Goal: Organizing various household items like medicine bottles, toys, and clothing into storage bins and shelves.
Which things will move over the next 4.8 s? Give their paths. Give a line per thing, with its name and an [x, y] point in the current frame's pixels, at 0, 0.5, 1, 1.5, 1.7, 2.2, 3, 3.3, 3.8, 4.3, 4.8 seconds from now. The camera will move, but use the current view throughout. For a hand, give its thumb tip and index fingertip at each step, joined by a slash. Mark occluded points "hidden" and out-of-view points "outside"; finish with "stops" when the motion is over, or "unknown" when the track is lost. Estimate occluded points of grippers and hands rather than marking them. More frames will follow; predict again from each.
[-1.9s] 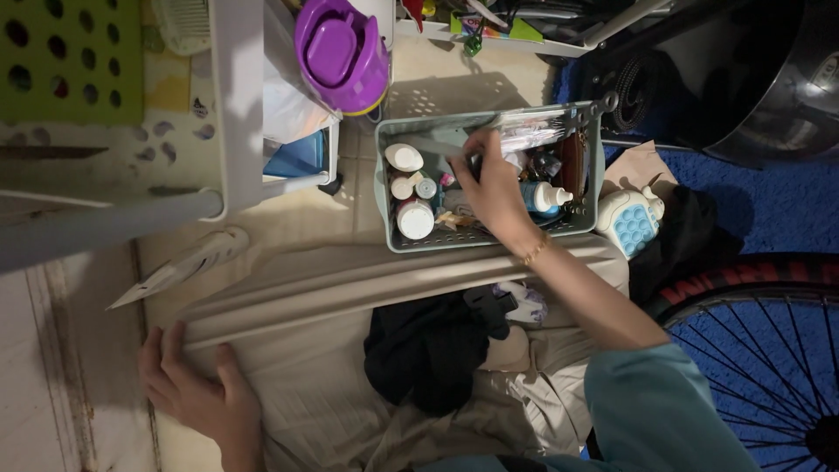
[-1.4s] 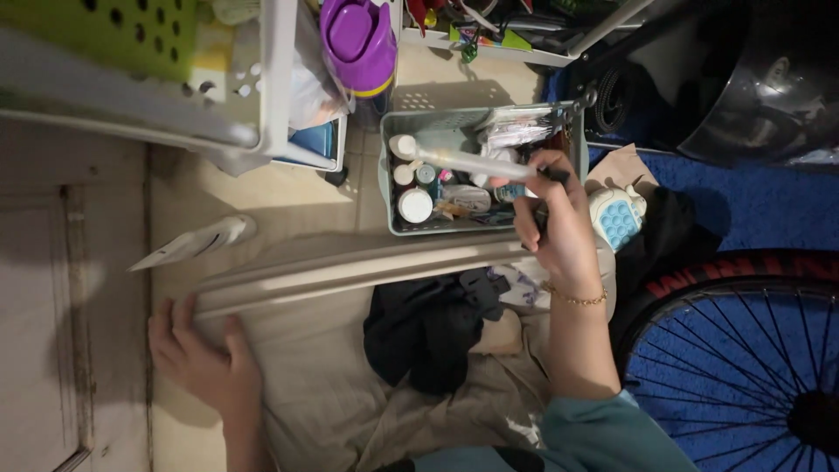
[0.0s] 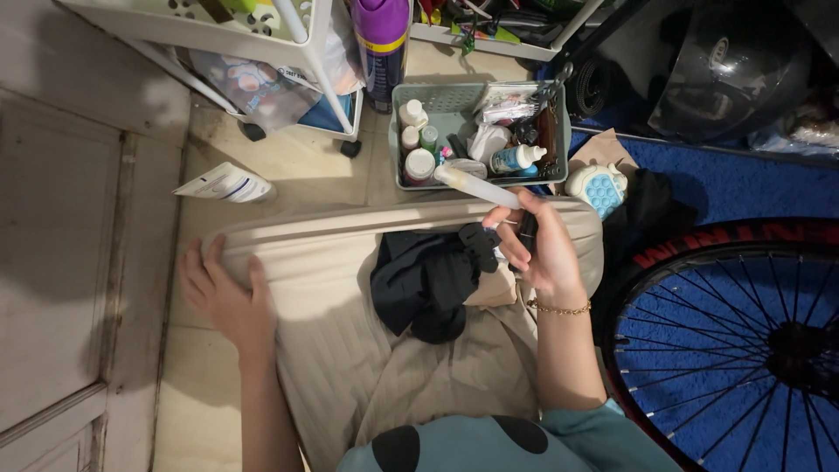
translucent white slim tube: [478, 186] [438, 220] [439, 182] hidden hidden hidden hidden hidden hidden hidden hidden
black lipstick tube: [527, 229] [497, 256] [516, 252] [548, 220] [549, 215] [563, 153] [558, 147] [570, 146] [546, 194] [514, 230] [463, 246]
white bottle with blue label: [515, 159] [515, 159] [515, 159] [515, 159] [515, 159] [515, 159] [510, 145] [520, 144] [488, 240] [469, 295] [432, 318]
left hand: [255, 263]/[220, 239] [290, 266]/[276, 241] [407, 191]/[404, 170] [386, 87]/[394, 58] [382, 95]/[397, 62] [389, 101]/[394, 87] [385, 98]/[395, 81] [387, 99]/[393, 81] [457, 245]/[474, 211] [445, 321]/[453, 266] [409, 345]/[417, 286]
right hand: [528, 194]/[500, 213] [494, 213]/[474, 251] [509, 200]/[490, 212] [554, 174]/[536, 175] [555, 170]/[538, 173] [546, 148]/[560, 139] [537, 142]/[541, 136] [547, 141]/[554, 138] [517, 196]/[514, 203] [484, 234]/[483, 239] [432, 255]/[438, 264]

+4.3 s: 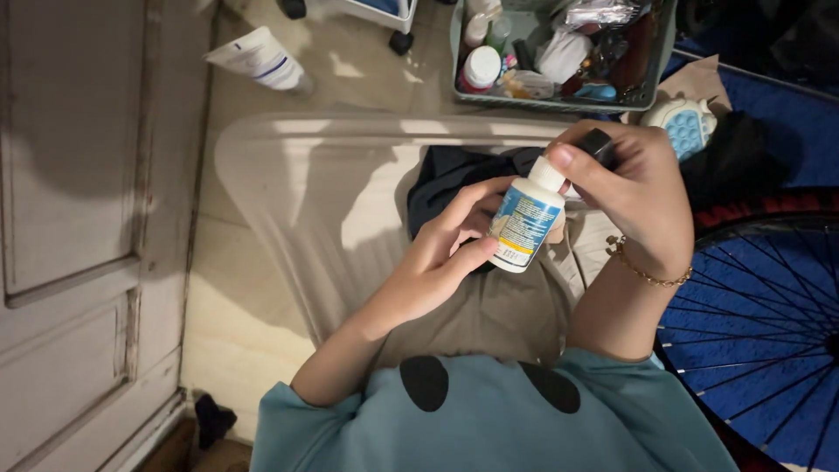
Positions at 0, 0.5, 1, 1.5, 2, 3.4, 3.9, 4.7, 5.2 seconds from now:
black lipstick tube: [594, 148] [533, 159] [514, 160] [499, 161] [500, 161] [502, 177] [525, 203] [565, 34] [508, 32]
white bottle with blue label: [527, 218] [487, 234] [475, 238] [464, 240] [465, 240] [437, 227] [449, 221] [544, 25] [497, 22]
left hand: [498, 241]/[514, 184] [456, 261]/[470, 201] [446, 269]/[452, 209] [437, 274]/[439, 213] [440, 274]/[439, 212] [442, 261]/[405, 207] [458, 267]/[415, 198] [298, 204]/[240, 180] [295, 195]/[236, 174]
right hand: [557, 149]/[551, 158] [496, 164]/[498, 179] [479, 168]/[483, 180] [465, 172]/[468, 178] [467, 173]/[470, 179] [466, 194]/[455, 174] [478, 216]/[476, 180] [544, 34]/[562, 2] [497, 38]/[511, 12]

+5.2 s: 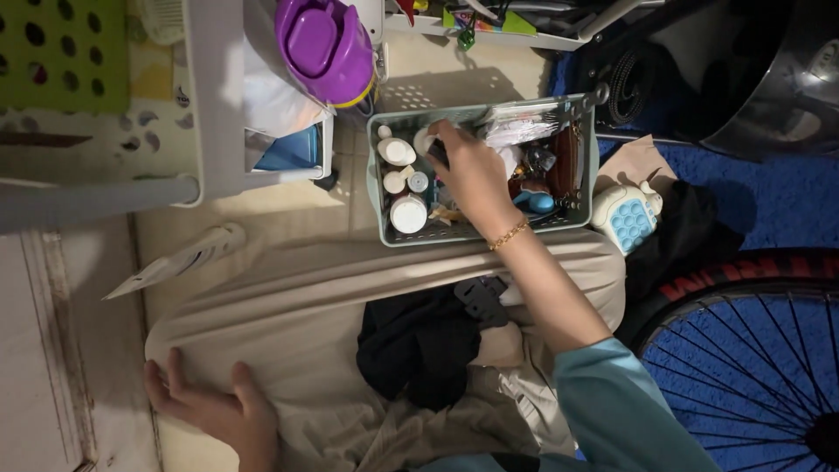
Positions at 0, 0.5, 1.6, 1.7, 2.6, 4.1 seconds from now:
black lipstick tube: [438, 152] [485, 159] [523, 192] [522, 192] [453, 154] hidden
tan wooden clip: [446, 215] [446, 215] [446, 215] [446, 215] [446, 215] [453, 194]
right hand: [428, 157]/[437, 134] [498, 114]/[459, 125] [531, 160]/[504, 167] [531, 162]/[503, 169] [446, 162]/[455, 143] [448, 192]/[450, 183]

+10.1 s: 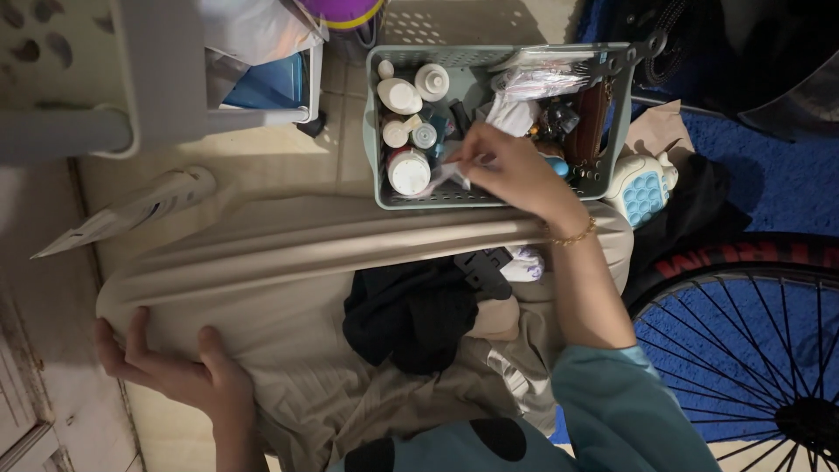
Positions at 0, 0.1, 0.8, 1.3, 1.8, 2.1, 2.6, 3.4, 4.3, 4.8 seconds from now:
small clear zip bag: [443, 176] [444, 170] [441, 160] [461, 185] [451, 220] [431, 210] [413, 202] hidden hidden hidden
rolled gray sock: [473, 163] [473, 163] [473, 163] [473, 163] [473, 163] [473, 163] [473, 163] [473, 163] [453, 159] [444, 277]
right hand: [461, 168]/[470, 160] [465, 158]/[475, 152] [476, 154]/[485, 151] [502, 181]/[511, 174] [488, 220]/[485, 197] [458, 220]/[457, 193] [423, 223]/[429, 194] [470, 187]/[476, 156] [474, 168]/[465, 142] [476, 303]/[457, 248]

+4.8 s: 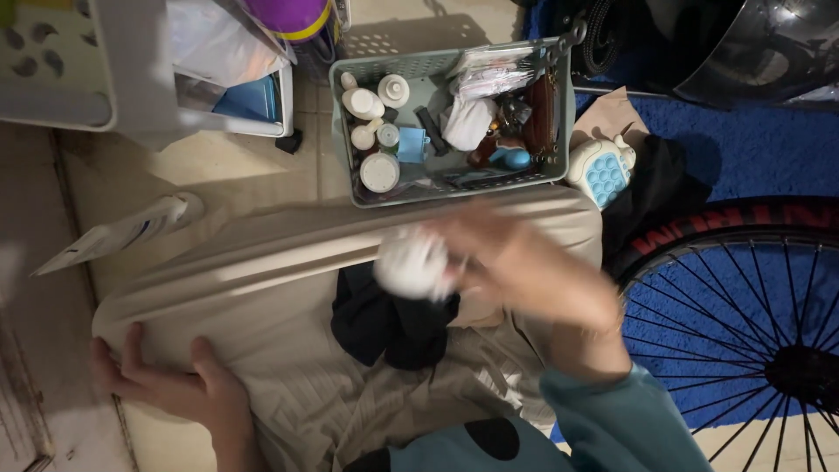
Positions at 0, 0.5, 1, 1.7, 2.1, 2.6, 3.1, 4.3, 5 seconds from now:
rolled gray sock: [414, 262] [390, 358] stops
rolled white sock: [468, 122] [468, 122] [477, 111] [446, 192] [446, 352] [453, 340] stops
dark gray flat stick: [431, 131] [431, 131] [431, 131] [431, 131] [431, 131] [431, 131] [435, 121] [395, 297] [300, 189]
left hand: [196, 336]/[137, 335] [192, 336]/[131, 340] [191, 335]/[129, 337] [190, 339]/[134, 337] [194, 336]/[123, 339] [197, 336]/[123, 336] [200, 337]/[108, 345] [268, 331]/[231, 307] [308, 195]/[292, 181]
right hand: [444, 282]/[421, 232] [418, 232]/[401, 204] [465, 140]/[446, 123] [463, 206]/[465, 172] [431, 330]/[422, 310] [427, 158]/[445, 142] [432, 146]/[452, 134] [405, 282]/[377, 268] [417, 251]/[406, 218]

